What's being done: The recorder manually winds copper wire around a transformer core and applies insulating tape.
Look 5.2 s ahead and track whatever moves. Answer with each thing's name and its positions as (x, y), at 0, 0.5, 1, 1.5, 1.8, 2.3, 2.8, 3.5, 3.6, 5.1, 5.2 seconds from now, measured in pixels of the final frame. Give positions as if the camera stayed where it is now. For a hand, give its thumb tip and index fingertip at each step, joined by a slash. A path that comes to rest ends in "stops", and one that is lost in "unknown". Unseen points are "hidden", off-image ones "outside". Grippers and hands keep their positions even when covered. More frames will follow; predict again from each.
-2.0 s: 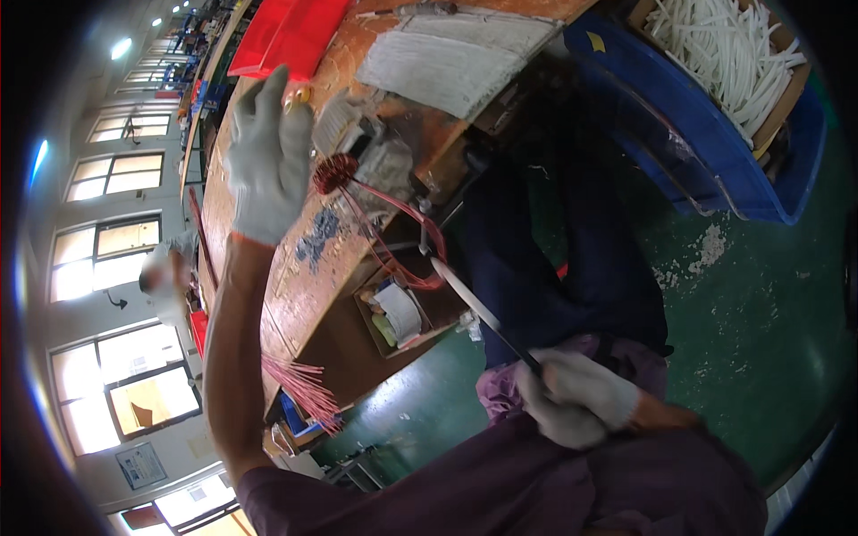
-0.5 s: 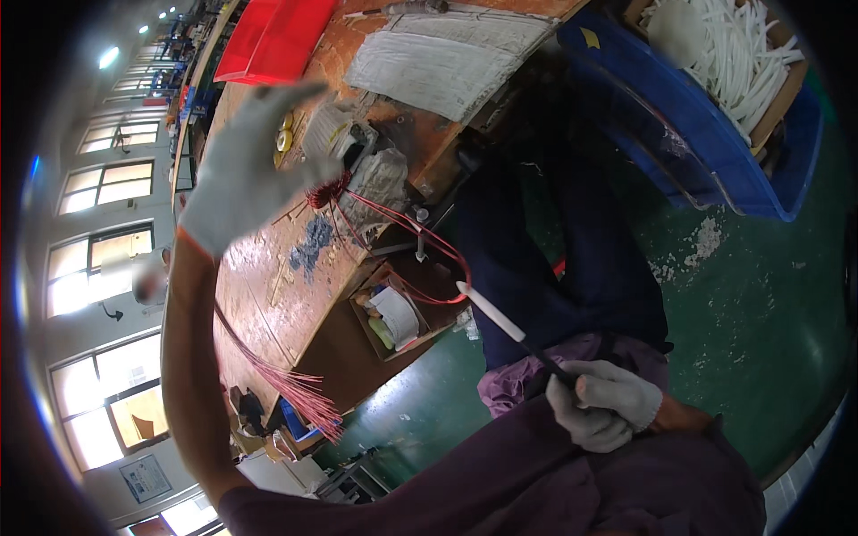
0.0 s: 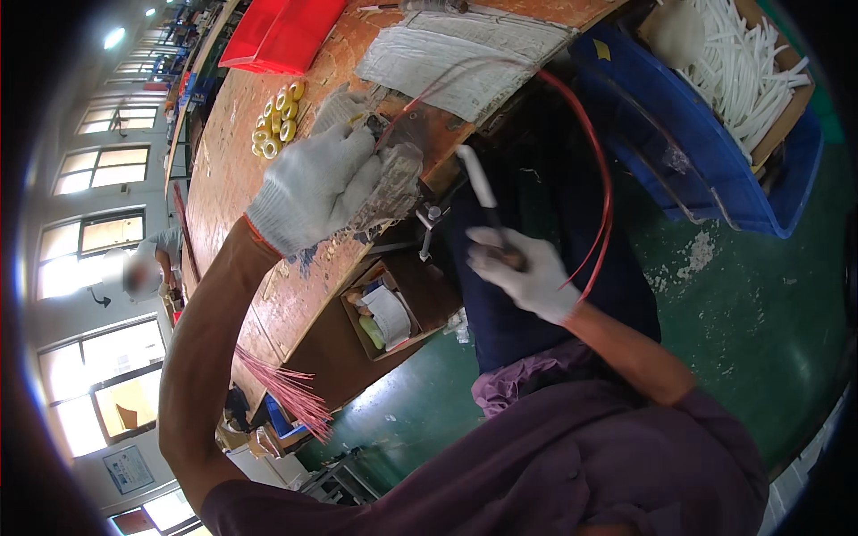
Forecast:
white-tipped hook tool: (491, 214) (448, 220) (421, 281) (514, 194) (561, 161) (562, 157) (371, 319) (568, 213) (575, 216) (407, 198) (400, 191)
copper-wound ring core: (369, 138) (326, 148) (284, 161) (332, 168) (341, 169) (346, 170) (340, 176) stops
copper wire strand: (590, 134) (592, 99) (238, 137) (292, 360) (322, 371) (329, 372) (311, 382) (406, 334) (406, 334) (257, 53) (267, 48)
metal vise handle: (428, 236) (447, 213) (436, 225) (425, 237) (472, 193) (458, 198) (401, 243) (452, 215) (447, 219) (439, 226) (439, 226)
left hand: (365, 169)/(360, 162) (376, 158)/(364, 155) (285, 141)/(286, 127) (343, 167)/(332, 140) (354, 168)/(339, 139) (356, 171)/(348, 139) (315, 184)/(339, 137) (475, 213)/(469, 213) (467, 223)/(458, 216) (262, 88)/(280, 121) (268, 81)/(286, 115)
right hand: (476, 261)/(476, 255) (465, 212)/(462, 199) (434, 299)/(417, 298) (468, 239)/(459, 235) (503, 168)/(483, 163) (486, 182)/(471, 170) (396, 294)/(378, 272) (543, 240)/(548, 248) (553, 249)/(560, 256) (434, 255)/(427, 250) (425, 244)/(420, 242)

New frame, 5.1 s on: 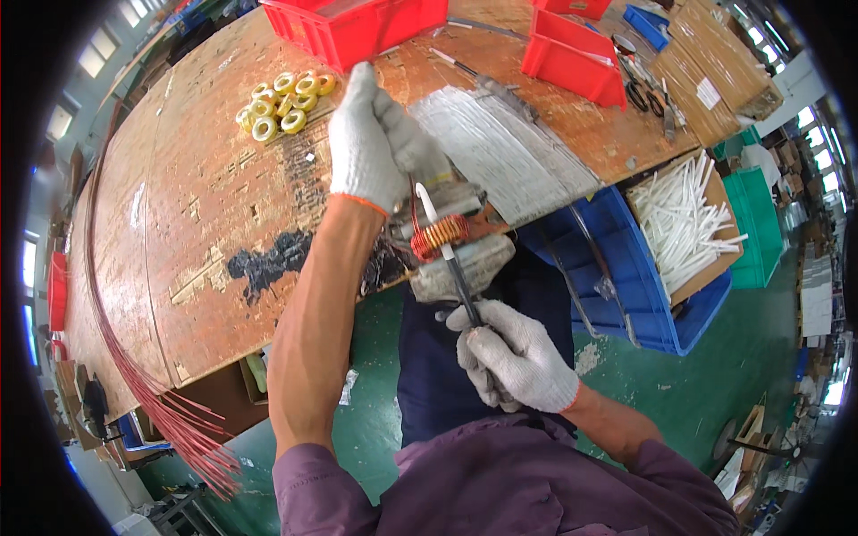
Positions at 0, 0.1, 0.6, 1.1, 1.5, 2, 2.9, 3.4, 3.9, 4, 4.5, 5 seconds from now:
white-tipped hook tool: (457, 275) (453, 265) (484, 308) (510, 448) (478, 362) (465, 288) (504, 372) (454, 295) (527, 441) (509, 415) (450, 298) (505, 378)
copper wire strand: (389, 27) (399, 31) (532, 81) (438, 339) (201, 248) (242, 179) (364, 53) (409, 176) (461, 366) (458, 302) (457, 291) (455, 278)
left hand: (362, 65)/(362, 117) (374, 64)/(369, 115) (472, 161)/(425, 131) (441, 258)/(417, 220) (299, 88)/(369, 82) (433, 87)/(422, 92) (288, 53)/(415, 104) (439, 104)/(427, 105) (546, 309)/(535, 278) (538, 203)/(519, 204) (403, 83)/(411, 111) (463, 162)/(471, 112)
right hand: (477, 338)/(458, 330) (472, 326)/(454, 320) (491, 352)/(490, 353) (528, 498)/(523, 497) (498, 425)/(491, 430) (483, 344)/(477, 358) (522, 439)/(512, 451) (475, 343)/(463, 362) (544, 472)/(536, 480) (523, 457)/(516, 463) (470, 344)/(451, 365) (524, 408)/(503, 438)

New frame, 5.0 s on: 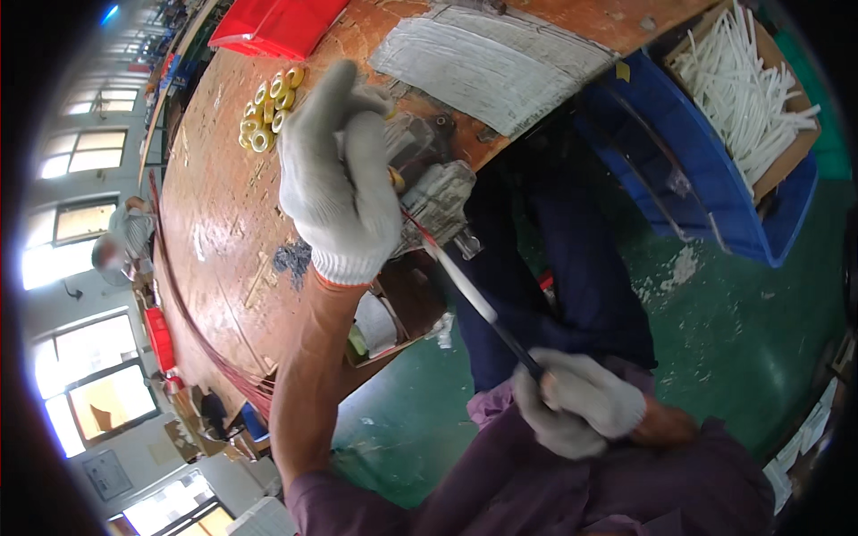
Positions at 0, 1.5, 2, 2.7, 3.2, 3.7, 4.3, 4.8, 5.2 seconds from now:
white-tipped hook tool: (503, 331) (397, 243) (398, 243) (394, 243) (388, 242) (422, 264) (535, 261) (466, 258) (504, 234)
copper-wound ring core: (394, 181) (394, 181) (394, 181) (394, 181) (394, 181) (394, 181) (370, 192) (368, 190) (372, 185)
copper wire strand: (418, 228) (329, 127) (358, 154) (320, 161) (340, 166) (342, 179) (395, 227) (397, 223) (414, 213)
left hand: (348, 115)/(334, 62) (295, 72)/(316, 81) (349, 93)/(350, 63) (277, 113)/(281, 91) (337, 131)/(342, 129) (342, 158)/(346, 141) (363, 208)/(376, 164) (369, 209)/(380, 161) (374, 203)/(384, 158)
right hand: (532, 367)/(497, 405) (431, 289)/(403, 320) (427, 285)/(405, 317) (422, 288)/(400, 319) (417, 293)/(383, 317) (467, 313)/(457, 351) (533, 277)/(518, 303) (458, 236)/(461, 247) (487, 208)/(487, 223)

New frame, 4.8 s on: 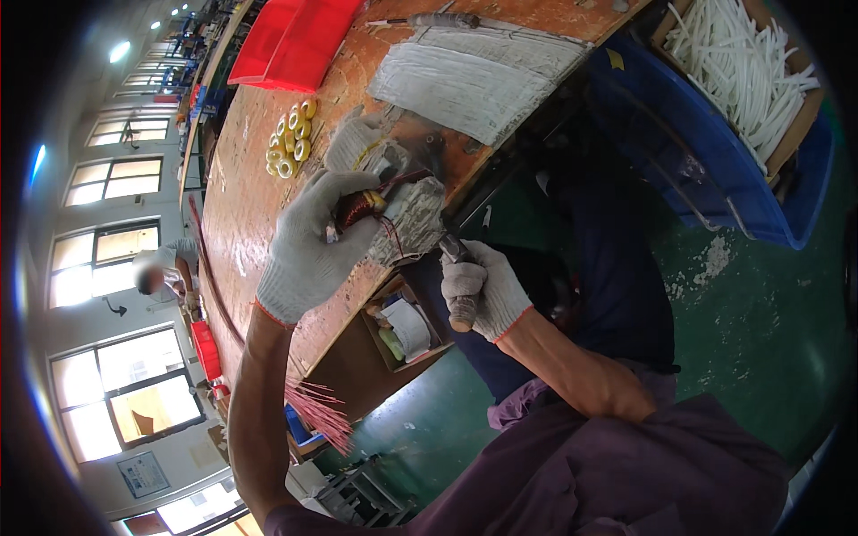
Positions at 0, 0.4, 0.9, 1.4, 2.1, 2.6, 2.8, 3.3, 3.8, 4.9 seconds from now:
white-tipped hook tool: (469, 261) (496, 237) (493, 233) (450, 238) (501, 348) (499, 261) (506, 241) (548, 269) (498, 230) (410, 73)
copper-wound ring core: (358, 209) (361, 205) (323, 217) (300, 342) (440, 327) (478, 333) (479, 328) (471, 321) (480, 349) (351, 311)
copper wire strand: (393, 234) (406, 224) hidden hidden (442, 273) (486, 279) (485, 280) (482, 285) (488, 260) (338, 285)
metal vise handle: (456, 252) (459, 247) (460, 236) (455, 279) (464, 260) (468, 248) stops
left hand: (365, 225)/(371, 183) (369, 219)/(373, 180) (345, 221)/(332, 181) (296, 293)/(254, 274) (444, 317)/(459, 282) (492, 330)/(504, 293) (490, 323)/(502, 286) (491, 322)/(484, 276) (496, 342)/(486, 294) (342, 308)/(364, 255)
right hand: (461, 242)/(462, 252) (479, 214)/(478, 228) (429, 290)/(430, 290) (447, 288)/(468, 286) (481, 329)/(443, 315) (483, 328)/(476, 312) (492, 329)/(490, 313) (485, 338)/(492, 319) (468, 316)/(487, 332) (402, 162)/(423, 174)

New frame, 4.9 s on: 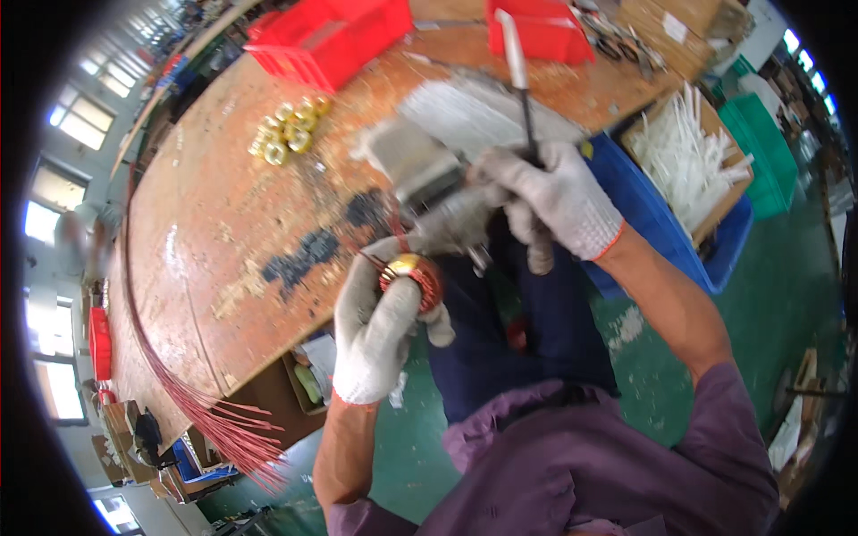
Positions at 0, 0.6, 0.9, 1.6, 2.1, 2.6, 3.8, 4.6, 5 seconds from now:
white-tipped hook tool: (524, 105) (504, 108) (505, 107) (543, 149) (544, 238) (501, 287) (513, 267) (589, 295) (546, 298)
metal vise handle: (480, 261) (480, 261) (480, 261) (480, 261) (494, 247) (471, 266) (468, 281) (479, 250) (479, 250)
yellow ring core: hidden hidden (316, 103) (409, 173) (420, 184) stops
left hand: (407, 274)/(413, 238) (315, 41)/(294, 44) (318, 102)/(299, 98) (391, 180)/(400, 171) (397, 195)/(394, 169) (404, 199)/(409, 184) (363, 292)/(393, 321) (217, 367)/(217, 379) (233, 385)/(237, 396)
right hand: (489, 164)/(487, 182) (492, 139)/(499, 153) (492, 138)/(498, 151) (515, 184)/(507, 185) (490, 287)/(476, 279) (488, 300)/(472, 294) (501, 282)/(472, 300) (583, 278)/(571, 293) (533, 309)/(523, 327)

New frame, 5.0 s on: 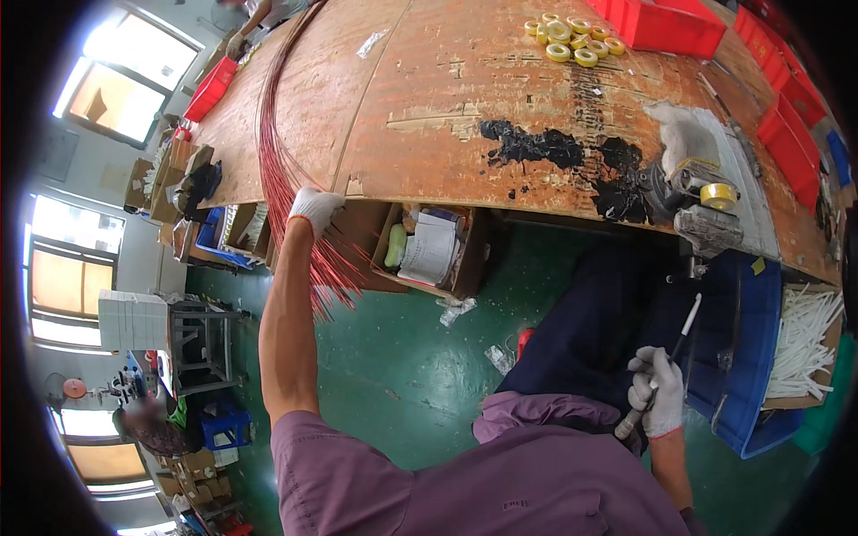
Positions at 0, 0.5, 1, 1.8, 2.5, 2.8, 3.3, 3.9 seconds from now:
white-tipped hook tool: (677, 348) (685, 277) (774, 130) (673, 100) (749, 320) (722, 524) (687, 533) (787, 423)
copper wire strand: (306, 181) (619, 210) (771, 35) (680, 204) (705, 230) (718, 234) (805, 213) (760, 374)
left hand: (343, 195)/(336, 208) (625, 254)/(622, 252) (784, 80)/(778, 82) (637, 57)/(639, 68) (651, 120)/(652, 131) (472, 41)/(470, 40) unknown
right hand: (663, 348)/(644, 355) (662, 313)/(641, 307) (770, 169)/(765, 160) (694, 159)/(693, 153) (746, 278)/(730, 257) outside/(741, 531) outside (793, 403)/(785, 391)

